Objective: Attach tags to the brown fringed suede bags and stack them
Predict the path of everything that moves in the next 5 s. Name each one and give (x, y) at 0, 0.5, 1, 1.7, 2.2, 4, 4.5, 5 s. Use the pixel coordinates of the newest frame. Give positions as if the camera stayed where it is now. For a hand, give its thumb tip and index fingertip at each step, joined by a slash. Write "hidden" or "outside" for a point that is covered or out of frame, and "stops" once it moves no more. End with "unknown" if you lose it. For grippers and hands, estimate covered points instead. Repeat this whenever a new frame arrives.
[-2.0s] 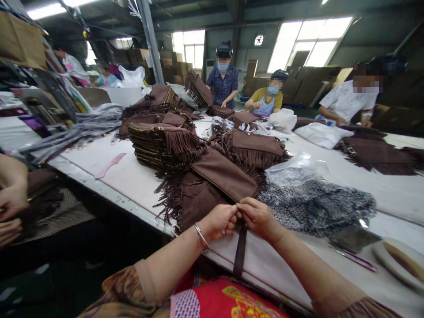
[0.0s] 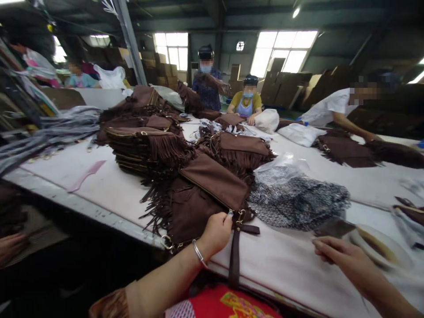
brown suede pouch with wrist strap: (215, 181) (214, 182) (215, 183) (215, 183) (214, 187) (228, 164) stops
left hand: (232, 215)/(233, 225) (229, 220)/(229, 225) (224, 225)/(227, 225) (232, 220)/(232, 228) (234, 222)/(237, 232) (246, 213)/(245, 223) (246, 217)/(242, 222) (246, 218)/(242, 223)
right hand: (317, 241)/(316, 243) (226, 213)/(232, 223) (228, 211)/(236, 225) (233, 221)/(230, 224) (231, 221)/(229, 225) (243, 226)/(240, 218) (287, 194)/(286, 191) (289, 190)/(287, 191)

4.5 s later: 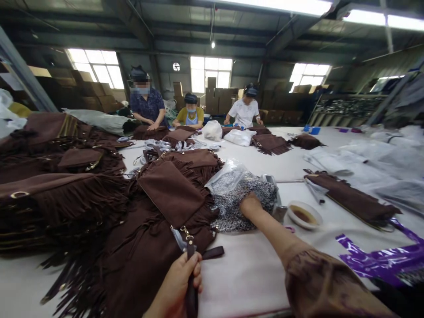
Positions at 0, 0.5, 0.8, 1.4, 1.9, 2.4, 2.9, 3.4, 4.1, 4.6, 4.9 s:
brown suede pouch with wrist strap: (172, 193) (172, 193) (170, 195) (168, 200) (164, 205) stops
translucent white wrapping sheet: hidden hidden (238, 228) (206, 260) (223, 299) (225, 308) (223, 310) outside outside stops
left hand: (200, 254)/(200, 261) (201, 255)/(201, 260) (201, 258)/(201, 258) (209, 274)/(202, 278) (193, 280)/(197, 284) (194, 249)/(194, 254) (195, 255)/(195, 260) (193, 255)/(195, 257) (197, 255)/(200, 253) stops
right hand: (239, 202)/(238, 198) (239, 198)/(238, 199) (248, 231)/(240, 233) (205, 246)/(208, 258) (213, 263)/(222, 271) (214, 280)/(223, 286) (212, 279)/(220, 287) (213, 283)/(216, 291) (212, 282)/(215, 288) (211, 281)/(215, 286) (211, 284)/(213, 289)

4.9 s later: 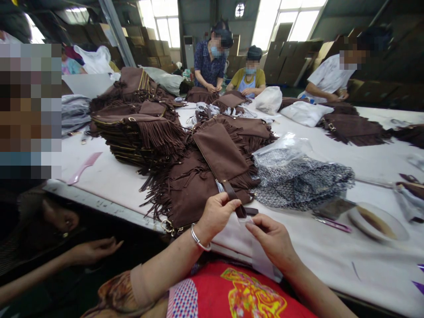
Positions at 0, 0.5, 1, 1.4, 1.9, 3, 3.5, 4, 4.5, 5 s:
translucent white wrapping sheet: (262, 256) (262, 258) (262, 258) (261, 257) (244, 246) (254, 238) (255, 257) (261, 258) (257, 247) (260, 227)
left hand: (241, 201)/(241, 201) (240, 201)/(239, 206) (239, 200)/(240, 202) (240, 203)/(240, 205) (244, 207)/(239, 212) unknown
right hand: (248, 224)/(248, 229) (248, 225)/(248, 229) (248, 225)/(247, 228) (246, 224)/(244, 226) (240, 221)/(238, 214) (236, 205)/(240, 204) (253, 233)/(249, 218) (244, 221)/(248, 222) (242, 206)/(249, 211) (238, 190)/(241, 193)

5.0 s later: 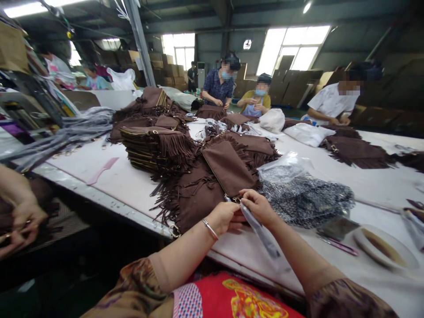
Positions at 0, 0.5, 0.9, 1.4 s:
translucent white wrapping sheet: (264, 238) (251, 240) (252, 236) (248, 232)
left hand: (245, 207)/(244, 210) (239, 208)/(242, 212) (234, 207)/(236, 211) (232, 205)/(234, 207)

